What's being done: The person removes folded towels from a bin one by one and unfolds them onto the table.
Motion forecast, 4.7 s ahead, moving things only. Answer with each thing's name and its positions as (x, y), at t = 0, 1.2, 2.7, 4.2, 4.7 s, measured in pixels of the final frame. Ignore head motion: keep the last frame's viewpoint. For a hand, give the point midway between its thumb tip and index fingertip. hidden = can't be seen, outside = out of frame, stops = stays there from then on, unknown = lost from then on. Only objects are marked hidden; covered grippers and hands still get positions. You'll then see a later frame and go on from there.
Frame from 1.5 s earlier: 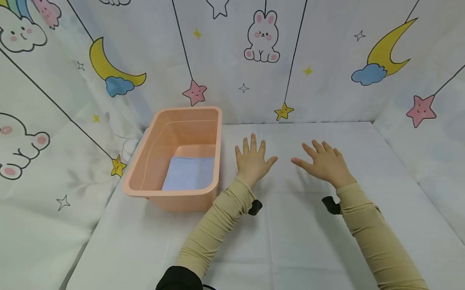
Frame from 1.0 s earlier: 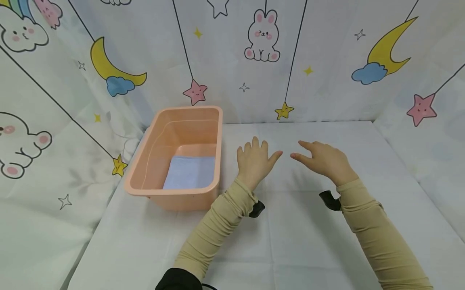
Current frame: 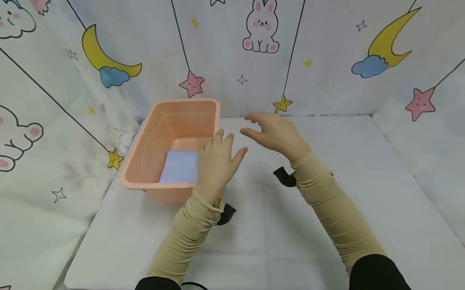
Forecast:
left hand: (240, 143) (191, 178) (194, 190) stops
right hand: (244, 126) (173, 134) (167, 153) (178, 160) (183, 164)

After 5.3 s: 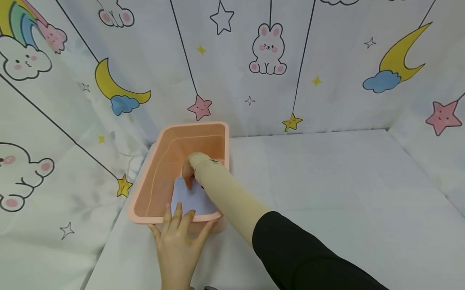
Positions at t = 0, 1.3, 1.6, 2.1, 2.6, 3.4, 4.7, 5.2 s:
light blue towel: (191, 198) (189, 187) (185, 185) (175, 178) (171, 162) (193, 168) (282, 191) (293, 190)
left hand: (205, 221) (203, 220) (204, 219) (203, 217) (180, 202) (179, 200) (260, 182) (270, 179)
right hand: (192, 187) (175, 173) (174, 166) (171, 156) (174, 138) (214, 135) (299, 165) (307, 170)

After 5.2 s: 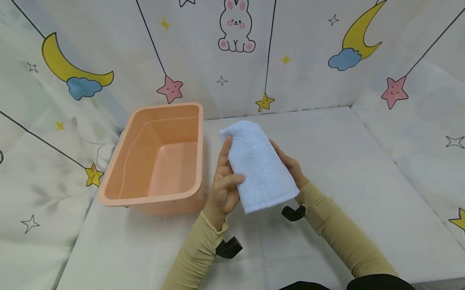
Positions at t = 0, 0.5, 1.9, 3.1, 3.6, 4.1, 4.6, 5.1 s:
light blue towel: (258, 166) (259, 168) (268, 166) stops
left hand: (238, 158) (239, 160) (249, 163) (250, 163) (254, 166) (281, 168) (287, 163) (282, 161)
right hand: (274, 147) (278, 149) (285, 152) (285, 156) (290, 155) (289, 153) (286, 158) (286, 155)

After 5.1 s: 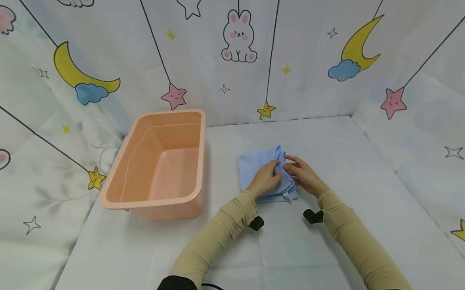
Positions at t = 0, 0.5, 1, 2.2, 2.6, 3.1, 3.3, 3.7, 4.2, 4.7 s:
light blue towel: (267, 174) (269, 174) (269, 174) (277, 177) (282, 183) (287, 196) stops
left hand: (282, 167) (277, 168) (267, 166) (232, 173) (235, 182) (237, 197) (237, 200) (240, 210) (246, 224) (239, 223)
right hand: (286, 161) (284, 167) (288, 168) (321, 172) (329, 177) (336, 188) (337, 191) (341, 200) (345, 216) (348, 211)

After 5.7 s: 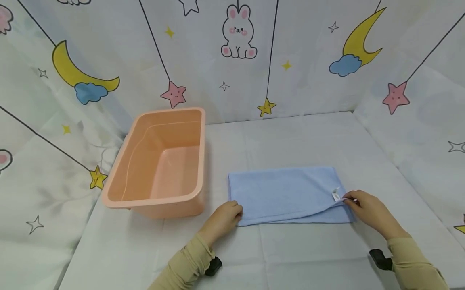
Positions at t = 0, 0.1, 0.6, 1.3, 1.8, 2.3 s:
light blue towel: (286, 196) (287, 195) (287, 194) (286, 187) (286, 180) hidden
left hand: (242, 218) (241, 218) (243, 206) (239, 159) (238, 147) unknown
right hand: (347, 203) (347, 202) (347, 192) (343, 157) (329, 140) unknown

